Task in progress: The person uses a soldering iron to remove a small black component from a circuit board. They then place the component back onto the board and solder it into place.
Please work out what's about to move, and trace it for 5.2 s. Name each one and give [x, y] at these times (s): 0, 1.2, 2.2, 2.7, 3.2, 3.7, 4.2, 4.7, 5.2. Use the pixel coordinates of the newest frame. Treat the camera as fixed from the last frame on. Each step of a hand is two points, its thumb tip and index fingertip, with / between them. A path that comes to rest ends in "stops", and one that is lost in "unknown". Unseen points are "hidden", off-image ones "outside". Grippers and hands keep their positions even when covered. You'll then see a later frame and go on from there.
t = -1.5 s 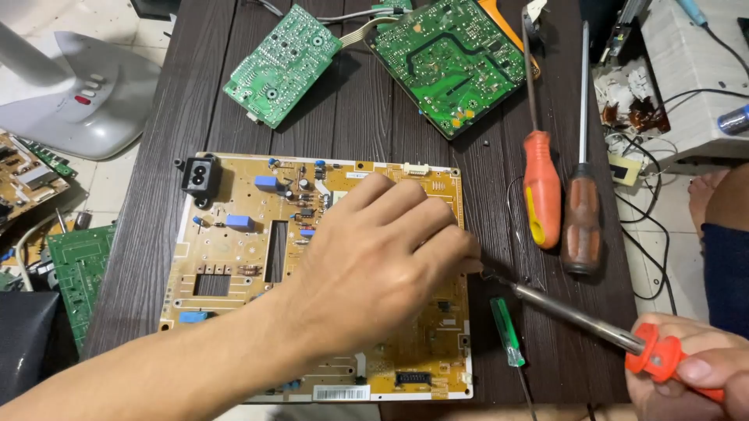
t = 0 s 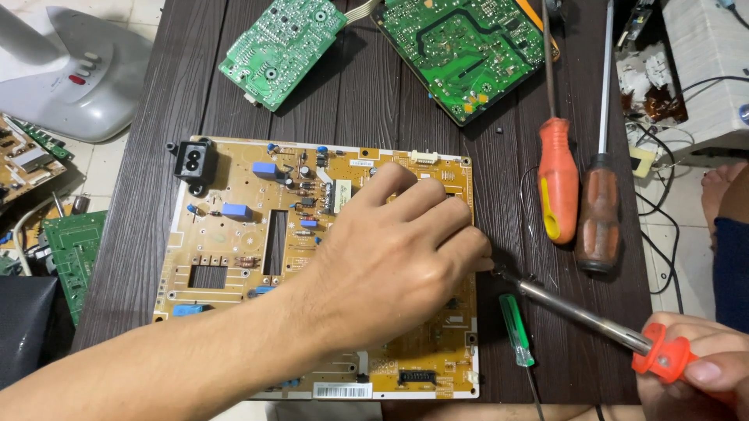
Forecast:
soldering iron with red handle: [620, 336] [625, 336] [632, 338] [636, 339] [638, 338] [636, 336] [633, 338] [636, 340] [642, 337]
left hand: [492, 233]/[454, 252] [494, 234]/[451, 259] [491, 228]/[453, 263] [482, 228]/[451, 264] [483, 226]/[452, 264] [486, 228]/[455, 262] [505, 222]/[455, 244] [501, 221]/[454, 242] [496, 220]/[449, 245]
right hand: [679, 370]/[694, 379] [701, 371]/[697, 384] [684, 347]/[699, 388] [700, 343]/[711, 355] [690, 341]/[709, 357] [689, 352]/[698, 379] [701, 353]/[695, 390] [642, 320]/[686, 393] [716, 356]/[728, 343]

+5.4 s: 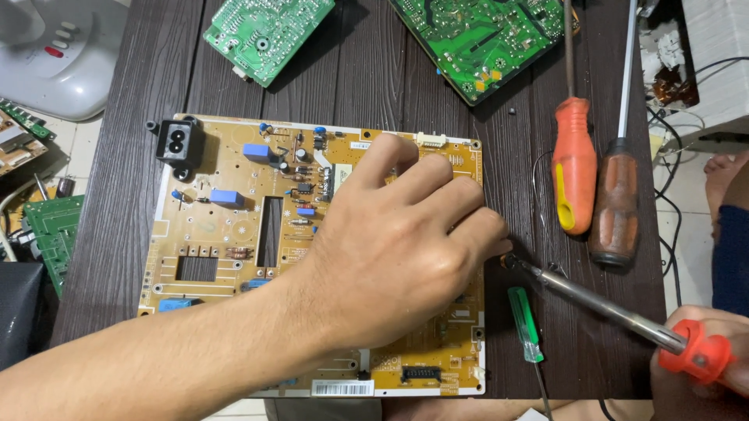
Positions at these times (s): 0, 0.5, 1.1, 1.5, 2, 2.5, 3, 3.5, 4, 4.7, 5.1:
soldering iron with red handle: [650, 330] [654, 330] [652, 325] [652, 314] [654, 331] [649, 331] [636, 326] stops
thin solder wire: hidden hidden hidden [513, 213] [524, 257] [512, 272] [506, 269] stops
left hand: [513, 209]/[460, 239] [512, 210]/[460, 237] [506, 241]/[465, 231] [470, 214]/[480, 210] [480, 236]/[492, 240] [481, 272]/[467, 254] [472, 262]/[459, 248] [459, 253]/[454, 253] [464, 255]/[457, 254] [483, 257]/[455, 261] [476, 252]/[453, 264]
right hand: [724, 359]/[742, 333] [724, 357]/[747, 329] outside/[731, 374] outside/[734, 364] [748, 356]/[721, 364] outside/[720, 370] outside/[706, 365] outside/[706, 377] [722, 348]/[710, 366] [709, 350]/[711, 364] [693, 340]/[708, 369]

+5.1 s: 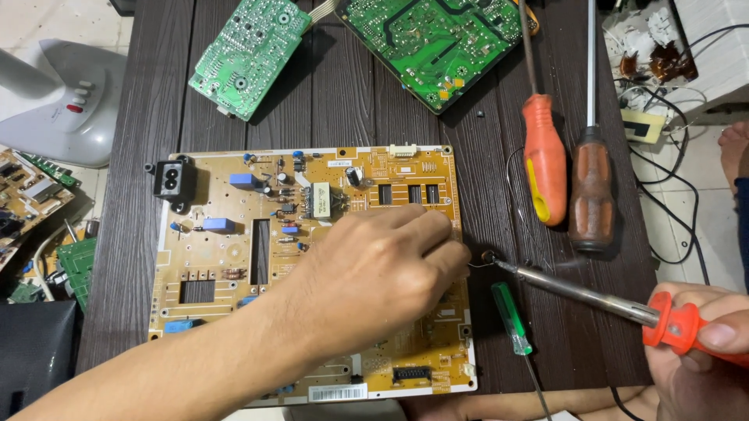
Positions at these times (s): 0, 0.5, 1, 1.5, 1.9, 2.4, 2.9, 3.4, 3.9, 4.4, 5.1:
soldering iron with red handle: [626, 309] [626, 309] [630, 310] [627, 309] [631, 310] [628, 315] [628, 315] [631, 304] [623, 301] [632, 311] [643, 324]
thin solder wire: [480, 265] [480, 265] [480, 265] [479, 266] [480, 269] [478, 260] [478, 257] [484, 226] [485, 232] [487, 237] [488, 263]
left hand: [449, 253]/[428, 267] [451, 253]/[429, 266] [453, 255]/[430, 269] [451, 255]/[428, 268] [455, 256]/[430, 271] [451, 252]/[428, 264] [449, 246]/[429, 260] [431, 227]/[438, 226] [409, 217]/[437, 210] [411, 217]/[433, 223] [465, 239]/[455, 245]
right hand: [689, 322]/[707, 350] [691, 324]/[709, 350] [694, 345]/[711, 348] [698, 350]/[708, 348] [693, 331]/[710, 350] [699, 346]/[710, 349] [699, 330]/[712, 351] [698, 327]/[718, 343] outside/[700, 340] outside/[706, 362] outside/[721, 369]

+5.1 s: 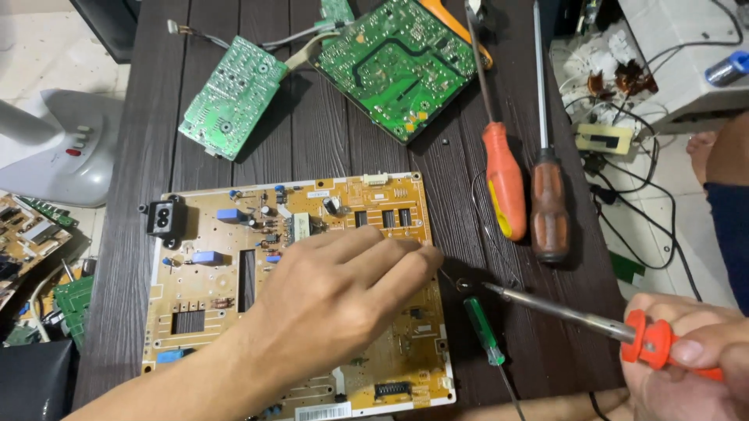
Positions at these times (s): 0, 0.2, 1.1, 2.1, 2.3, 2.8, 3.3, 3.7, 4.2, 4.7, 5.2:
left hand: [427, 258]/[418, 264] [423, 261]/[429, 258] [444, 251]/[428, 262] [441, 248]/[427, 264] [445, 249]/[427, 265] [446, 256]/[426, 274] [446, 255]/[423, 278] [446, 254]/[421, 280] [433, 248]/[420, 271] stops
right hand: [730, 352]/[682, 365] [725, 357]/[685, 357] [717, 340]/[671, 355] [661, 336]/[674, 352] [666, 339]/[676, 350] [665, 341]/[674, 350] [669, 336]/[675, 351] [663, 356]/[676, 351] [667, 353]/[678, 350] [667, 358]/[683, 352] [674, 353]/[688, 350]

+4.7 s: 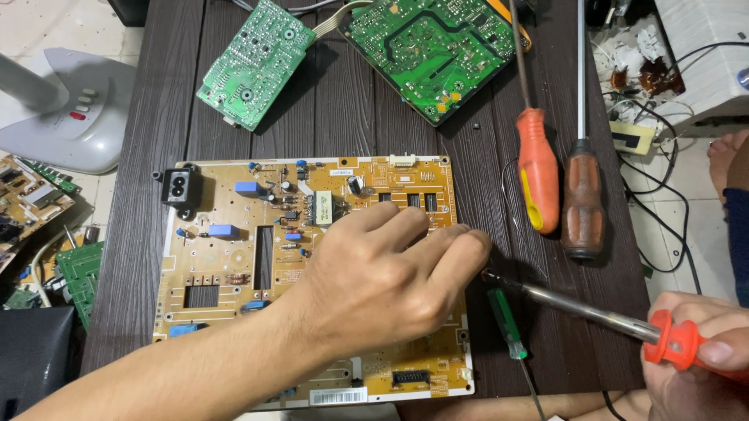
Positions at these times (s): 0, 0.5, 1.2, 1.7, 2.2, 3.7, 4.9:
left hand: [469, 235]/[451, 261] [467, 235]/[450, 259] [458, 234]/[443, 270] [461, 236]/[445, 268] [485, 243]/[451, 275] [471, 240]/[441, 281] [460, 229]/[436, 272]
right hand: [694, 366]/[708, 361] [700, 362]/[712, 360] [695, 342]/[711, 361] [696, 357]/[708, 356] [699, 346]/[710, 357] [701, 324]/[714, 366] [687, 317]/[708, 354]

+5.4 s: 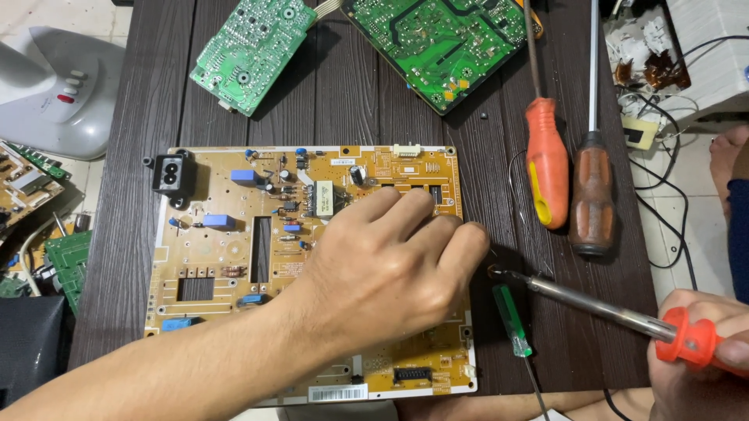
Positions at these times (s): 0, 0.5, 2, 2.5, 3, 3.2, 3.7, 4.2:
soldering iron with red handle: [642, 323] [642, 325] [642, 320] [641, 321] [637, 314] [640, 315] [648, 308] [691, 291]
left hand: [465, 224]/[441, 266] [462, 224]/[439, 267] [458, 220]/[437, 262] [455, 217]/[438, 259] [367, 174]/[367, 183] [364, 171]/[347, 179] [462, 268]/[461, 223] [498, 285]/[509, 259]
right hand: [713, 319]/[721, 358] [704, 317]/[718, 360] [708, 344]/[719, 357] [705, 338]/[716, 353] [724, 339]/[722, 348] outside/[728, 349] outside/[744, 340] outside

